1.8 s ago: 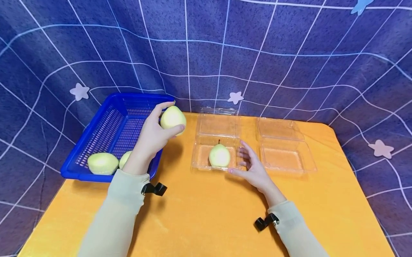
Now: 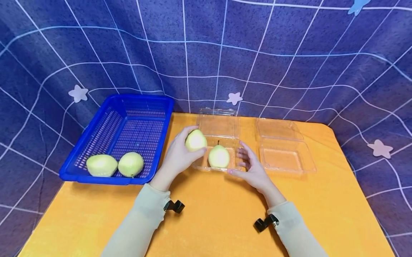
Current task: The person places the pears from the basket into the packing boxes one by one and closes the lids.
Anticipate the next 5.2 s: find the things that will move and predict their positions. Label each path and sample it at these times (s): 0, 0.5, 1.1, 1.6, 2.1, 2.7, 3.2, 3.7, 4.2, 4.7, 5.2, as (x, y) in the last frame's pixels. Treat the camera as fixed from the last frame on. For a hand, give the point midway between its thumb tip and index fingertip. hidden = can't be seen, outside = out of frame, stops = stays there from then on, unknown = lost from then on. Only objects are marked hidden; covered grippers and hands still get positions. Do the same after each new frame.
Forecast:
pale green pear: (196, 141) (200, 144) (204, 146) (205, 149) (207, 151) stops
left hand: (198, 138) (202, 140) (205, 143) (206, 146) (207, 150) (208, 152) (208, 152) (206, 151) stops

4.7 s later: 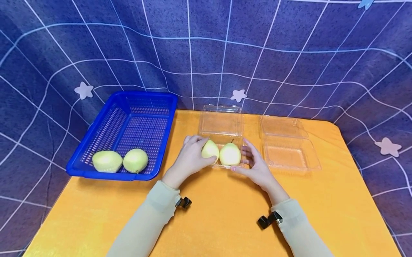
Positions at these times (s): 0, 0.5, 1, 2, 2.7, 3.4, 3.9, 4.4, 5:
left hand: (208, 147) (208, 148) (208, 148) (199, 135) (194, 126) stops
right hand: (234, 153) (234, 153) (234, 153) (236, 153) (238, 139) (249, 130) (245, 130) stops

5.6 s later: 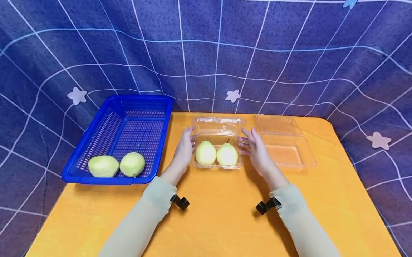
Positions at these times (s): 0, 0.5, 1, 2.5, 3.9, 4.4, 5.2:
left hand: (188, 128) (186, 133) (186, 136) (189, 147) stops
right hand: (242, 129) (241, 135) (240, 142) (236, 152) stops

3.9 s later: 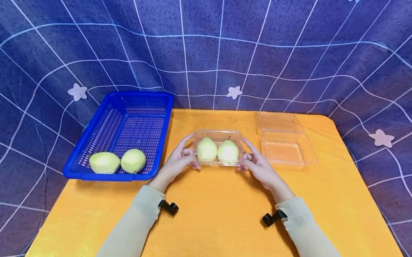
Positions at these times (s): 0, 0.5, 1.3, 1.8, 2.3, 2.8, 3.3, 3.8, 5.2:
pale green pear: (207, 150) (207, 150) (207, 150) (207, 150) (207, 150) (207, 150) (207, 150) (207, 149) (205, 123)
pale green pear: (228, 151) (228, 151) (228, 151) (228, 151) (228, 151) (228, 151) (228, 151) (228, 150) (225, 125)
clear plastic clamshell box: (218, 148) (218, 148) (218, 148) (218, 148) (218, 148) (218, 148) (218, 148) (218, 148) (216, 121)
left hand: (191, 145) (191, 145) (191, 145) (191, 146) (191, 146) (191, 146) (191, 146) (189, 144) (190, 125)
right hand: (237, 149) (237, 149) (237, 149) (237, 149) (237, 149) (237, 149) (237, 149) (238, 149) (232, 124)

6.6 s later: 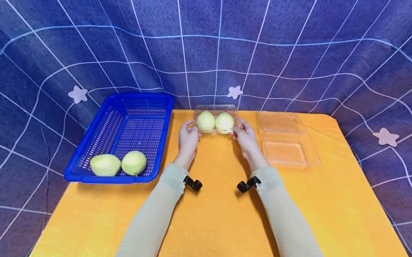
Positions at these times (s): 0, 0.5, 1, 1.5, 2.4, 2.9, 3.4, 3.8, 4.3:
left hand: (190, 123) (189, 122) (189, 123) (191, 127) (195, 142) (186, 137) (152, 125) (140, 128) (135, 138)
right hand: (232, 123) (231, 122) (232, 123) (233, 129) (236, 144) (260, 139) (296, 137) (310, 139) (304, 142)

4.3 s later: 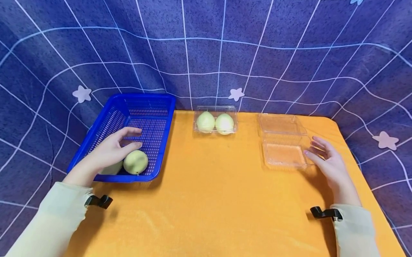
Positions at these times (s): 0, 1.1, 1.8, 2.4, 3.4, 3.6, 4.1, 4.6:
clear plastic clamshell box: (286, 141) (272, 142) (263, 142) stops
left hand: (137, 137) (136, 148) (136, 148) (138, 152) (141, 161) (142, 160) (142, 153) (140, 148)
right hand: (304, 144) (285, 153) (277, 152) stops

